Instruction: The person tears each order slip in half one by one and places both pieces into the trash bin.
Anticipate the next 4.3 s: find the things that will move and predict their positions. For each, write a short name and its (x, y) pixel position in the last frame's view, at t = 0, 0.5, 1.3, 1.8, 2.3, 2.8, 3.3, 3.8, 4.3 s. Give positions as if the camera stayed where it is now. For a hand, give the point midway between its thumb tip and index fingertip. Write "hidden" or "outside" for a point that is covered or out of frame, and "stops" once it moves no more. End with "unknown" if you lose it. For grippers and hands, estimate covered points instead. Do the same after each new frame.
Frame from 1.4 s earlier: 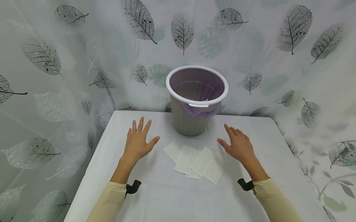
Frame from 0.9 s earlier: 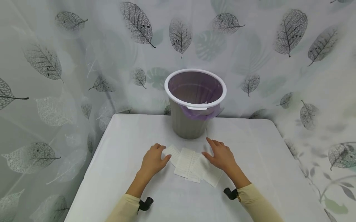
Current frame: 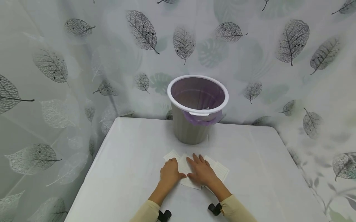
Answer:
white paper order slip: (184, 168) (183, 167) (184, 168) (184, 168) (186, 172) (186, 174) (187, 172) stops
left hand: (182, 170) (181, 172) (185, 165) (186, 162) (188, 167) (189, 169) (187, 167) stops

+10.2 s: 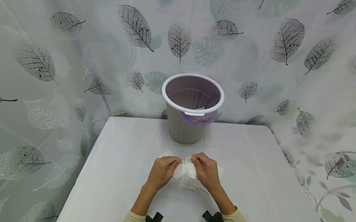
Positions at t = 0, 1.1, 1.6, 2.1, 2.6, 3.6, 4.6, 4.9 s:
white paper order slip: (185, 168) (185, 168) (185, 167) (184, 167) (177, 168) (179, 114) (187, 93) (187, 97)
right hand: (192, 160) (192, 159) (196, 158) (196, 158) (202, 156) (209, 107) (200, 88) (200, 92)

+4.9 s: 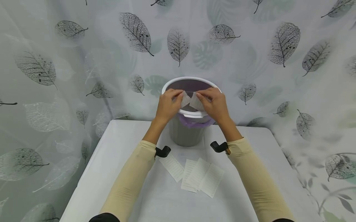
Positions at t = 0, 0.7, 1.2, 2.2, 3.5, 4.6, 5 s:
white paper order slip: (172, 167) (172, 167) (172, 167) (172, 167) (172, 166) (171, 155) (175, 157)
left hand: (185, 93) (181, 98) (176, 109) (176, 144) (167, 162) (167, 152) (171, 153)
right hand: (198, 94) (200, 98) (200, 112) (186, 148) (179, 172) (180, 155) (182, 150)

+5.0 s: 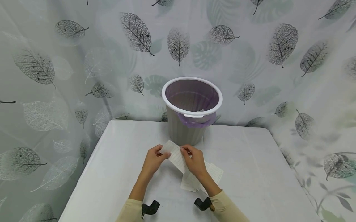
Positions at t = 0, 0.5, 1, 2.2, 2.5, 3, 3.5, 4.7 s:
white paper order slip: (175, 156) (179, 163) (179, 167) (180, 165) (180, 165) (180, 165) (180, 164) (180, 160)
left hand: (171, 153) (177, 154) (180, 159) (181, 157) (180, 156) (181, 158) (179, 157) (177, 154)
right hand: (182, 149) (181, 155) (180, 158) (182, 155) (182, 156) (182, 159) (185, 157) (185, 153)

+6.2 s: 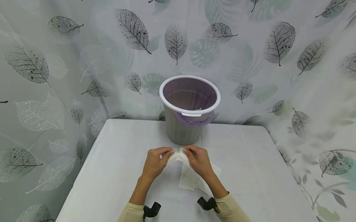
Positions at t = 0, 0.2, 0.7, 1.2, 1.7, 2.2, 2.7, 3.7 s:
white paper order slip: (178, 157) (178, 157) (178, 157) (179, 156) (179, 157) (179, 157) (179, 157) (169, 158)
right hand: (184, 151) (184, 151) (185, 150) (185, 150) (186, 150) (187, 149) (187, 149) (192, 148)

